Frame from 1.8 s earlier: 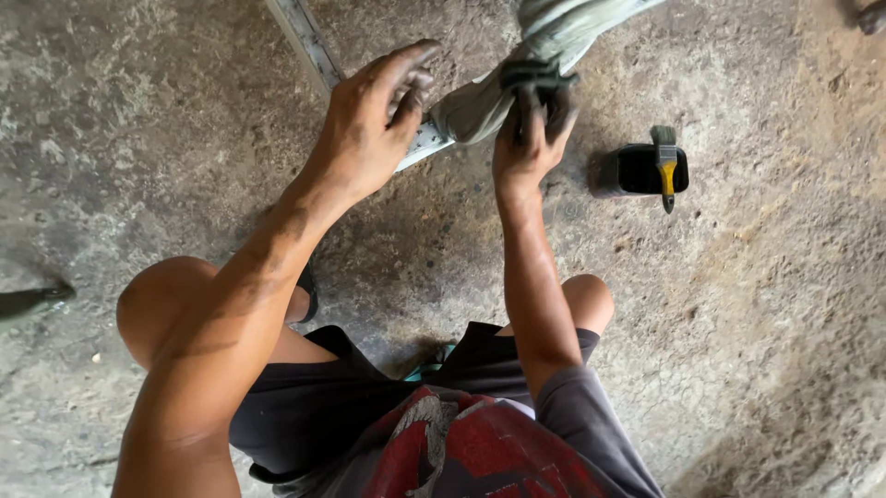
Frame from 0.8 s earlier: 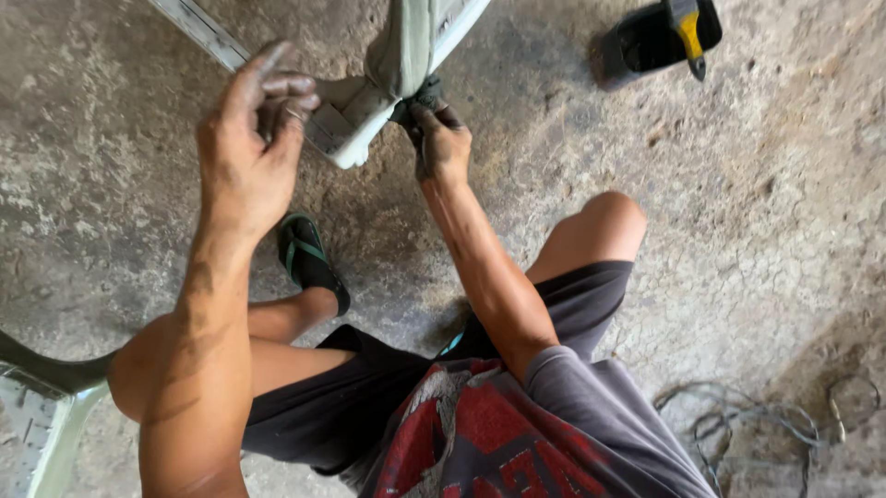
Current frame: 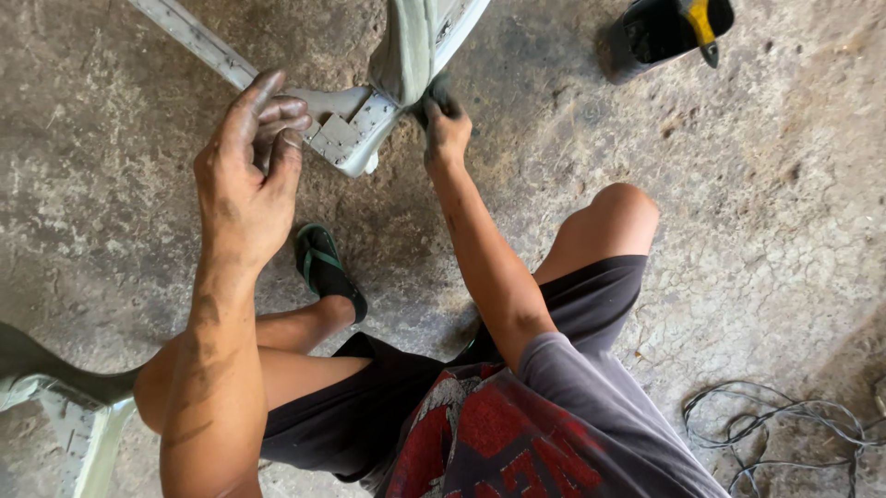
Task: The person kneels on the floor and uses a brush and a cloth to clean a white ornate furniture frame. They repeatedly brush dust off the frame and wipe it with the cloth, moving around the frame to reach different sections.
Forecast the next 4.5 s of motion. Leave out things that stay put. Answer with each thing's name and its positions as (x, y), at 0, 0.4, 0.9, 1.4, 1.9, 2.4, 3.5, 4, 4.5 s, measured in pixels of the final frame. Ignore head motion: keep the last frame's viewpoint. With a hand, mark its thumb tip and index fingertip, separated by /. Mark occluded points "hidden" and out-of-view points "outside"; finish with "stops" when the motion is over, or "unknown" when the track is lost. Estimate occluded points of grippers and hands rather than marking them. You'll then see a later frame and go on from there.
dark stained cloth: (435, 95) (417, 118) (434, 58) (418, 69) (433, 97) (437, 72) (402, 19) (418, 99) (442, 68)
left hand: (291, 138)/(274, 78) (289, 139)/(267, 78) (305, 130)/(285, 67) (297, 131)/(276, 65) (305, 135)/(299, 78) (314, 134)/(319, 89) (311, 134)/(307, 73) (336, 114)/(327, 55) (333, 113)/(325, 59)
right hand: (428, 101)/(429, 92) (418, 115)/(418, 110) (435, 84)/(438, 78) (421, 86)/(424, 73) (435, 104)/(436, 95) (445, 93)/(450, 68) (408, 30)/(405, 1) (432, 100)/(436, 86) (438, 58)/(442, 47)

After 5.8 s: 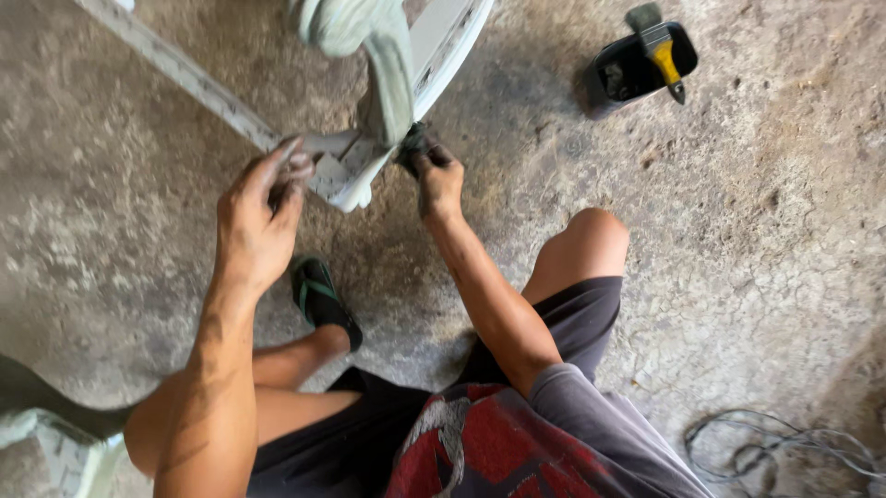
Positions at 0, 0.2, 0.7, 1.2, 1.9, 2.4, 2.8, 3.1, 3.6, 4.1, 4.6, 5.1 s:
dark stained cloth: (414, 145) (434, 97) (446, 67) (457, 90) (473, 123) (455, 197) (271, 245) (265, 109) (352, 104) (373, 97) (349, 102) (345, 75)
left hand: (297, 186)/(294, 139) (295, 191)/(291, 143) (276, 180)/(270, 131) (265, 198)/(252, 145) (294, 218)/(268, 176) (342, 209)/(315, 153) (329, 191)/(295, 145) (288, 167)/(250, 129) (286, 176)/(249, 138) (293, 168)/(252, 132) (292, 167)/(252, 129) (308, 171)/(275, 134)
right hand: (421, 144)/(423, 129) (435, 119)/(441, 92) (457, 78)/(463, 51) outside (488, 131)/(480, 110) (462, 207)/(455, 176) (286, 263)/(283, 221) (268, 109)/(240, 95) (355, 125)/(348, 123) (386, 122)/(375, 119) (368, 111)/(365, 98) (355, 110)/(360, 107)

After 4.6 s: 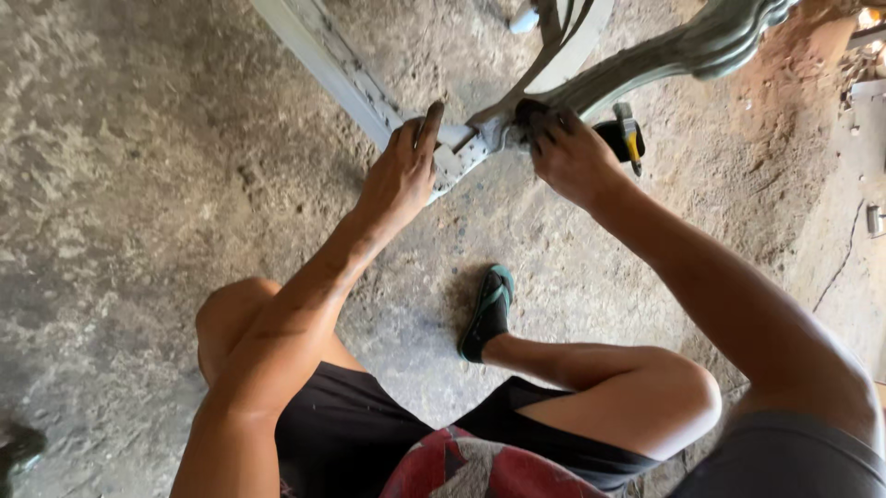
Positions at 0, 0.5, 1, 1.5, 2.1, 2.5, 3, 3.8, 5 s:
dark stained cloth: (530, 113) (558, 91) (488, 150) (500, 154) (494, 208) (495, 174) (493, 157) (525, 180) (533, 153)
left hand: (426, 155)/(436, 106) (426, 163)/(439, 118) (420, 170)/(441, 125) (429, 163)/(445, 122) (430, 149)/(437, 107) (439, 135)/(423, 83) (414, 129)/(392, 79) stops
right hand: (554, 126)/(551, 115) (556, 123)/(551, 121) (486, 152)/(483, 144) (511, 165)/(500, 156) (513, 208)/(514, 196) (507, 168)/(502, 165) (511, 167)/(503, 162) (534, 180)/(550, 161) (546, 153)/(542, 140)

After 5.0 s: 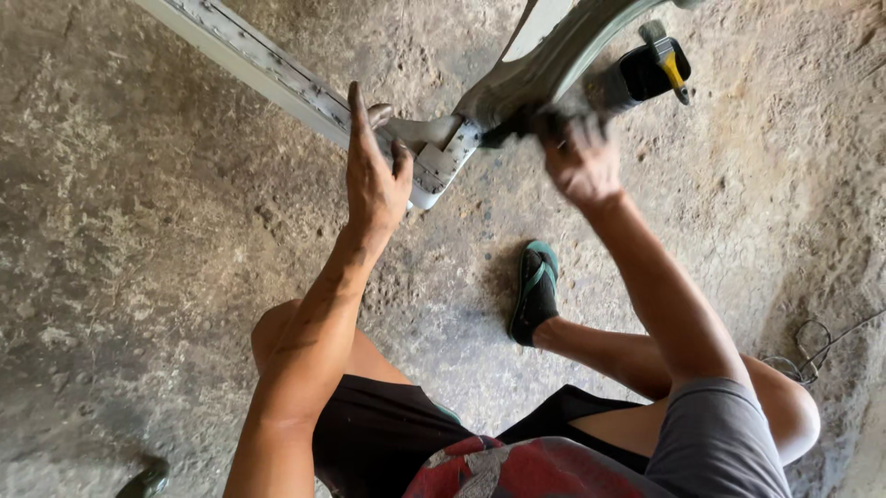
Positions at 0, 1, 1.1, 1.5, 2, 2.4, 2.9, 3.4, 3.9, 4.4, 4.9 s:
dark stained cloth: (533, 125) (633, 43) (615, 53) (507, 152) (603, 52) (622, 37) (772, 11) (591, 44) (486, 118) (577, 16) (589, 187)
left hand: (400, 135)/(356, 90) (426, 137)/(409, 95) (418, 141)/(417, 101) (415, 142)/(419, 100) (420, 137)/(414, 92) (411, 135)/(383, 95) (393, 134)/(353, 87) (383, 142)/(346, 104) (385, 139)/(341, 96) (383, 135)/(349, 93) (406, 124)/(388, 78)
right hand: (549, 120)/(541, 108) (636, 52)/(660, 31) (614, 53)/(625, 35) (517, 150)/(517, 138) (595, 58)/(609, 42) (649, 43)/(668, 27) (761, 17)/outside (601, 51)/(597, 26) (499, 115)/(495, 107) (606, 63)/(613, 42) (609, 185)/(591, 181)

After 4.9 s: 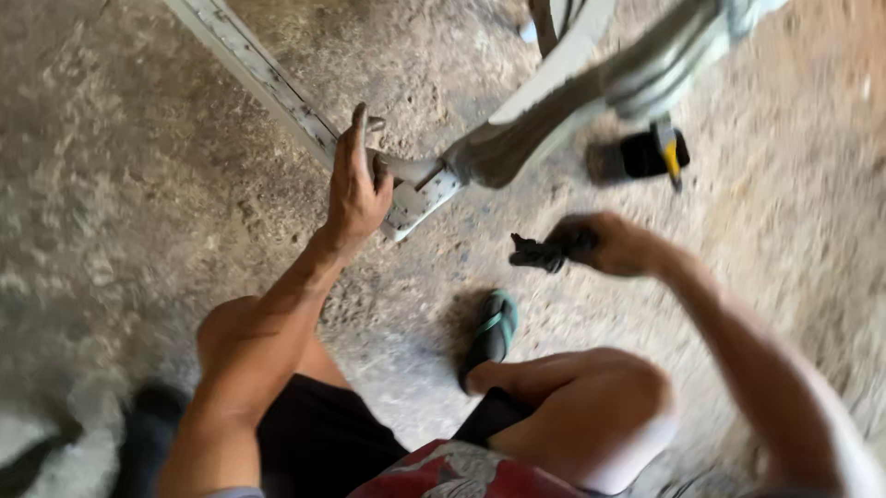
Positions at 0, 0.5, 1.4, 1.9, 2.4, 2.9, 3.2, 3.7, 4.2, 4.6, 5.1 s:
dark stained cloth: (544, 250) (769, 246) outside (486, 172) outside (659, 28) (597, 89) outside outside (668, 115) (733, 104)
left hand: (379, 152)/(360, 109) (432, 201)/(412, 113) (281, 446)/(191, 382) (172, 485)/(76, 426) (202, 438)/(107, 367) outside/(189, 450) outside outside (209, 377)/(136, 163) outside outside
right hand: (562, 253)/(548, 245) (794, 252)/(770, 216) outside (497, 161)/(500, 158) outside outside/(689, 49) (741, 14)/(649, 77) unknown

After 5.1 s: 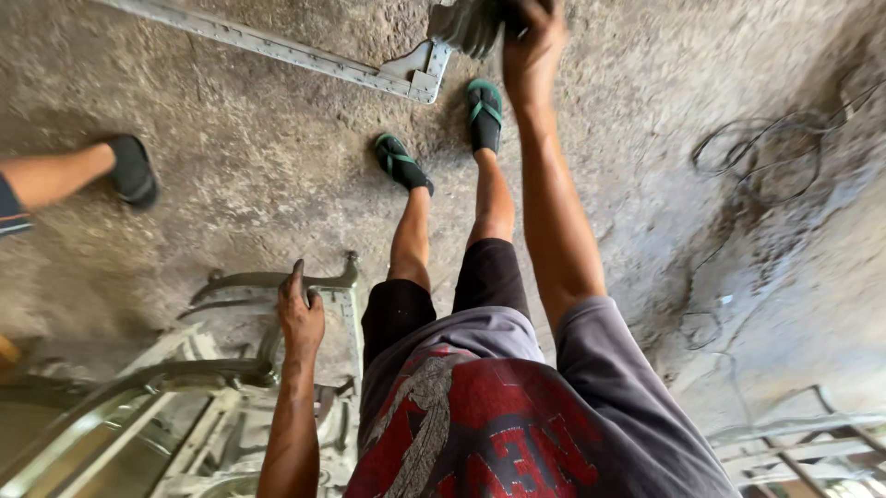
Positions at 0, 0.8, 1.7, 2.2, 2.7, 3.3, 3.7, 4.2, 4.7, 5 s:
dark stained cloth: (515, 14) (470, 86) (442, 70) (492, 78) (473, 38) (504, 34) (483, 23) (580, 24) (647, 306) (620, 255)
left hand: (313, 295)/(298, 263) (314, 289)/(300, 250) (324, 278)/(317, 235) (328, 296)/(315, 258) (345, 270)/(338, 232) (358, 248)/(349, 209) (439, 234)/(429, 192) (498, 258)/(474, 228) (627, 294)/(614, 261) (625, 248)/(618, 236)
right hand: (517, 28)/(512, 6) (476, 90)/(482, 80) (445, 97)/(448, 82) (485, 81)/(491, 69) (469, 41)/(469, 31) (504, 37)/(505, 23) (479, 23)/(481, 19) (589, 50)/(578, 32) (683, 334)/(661, 322) (765, 217)/(749, 194)

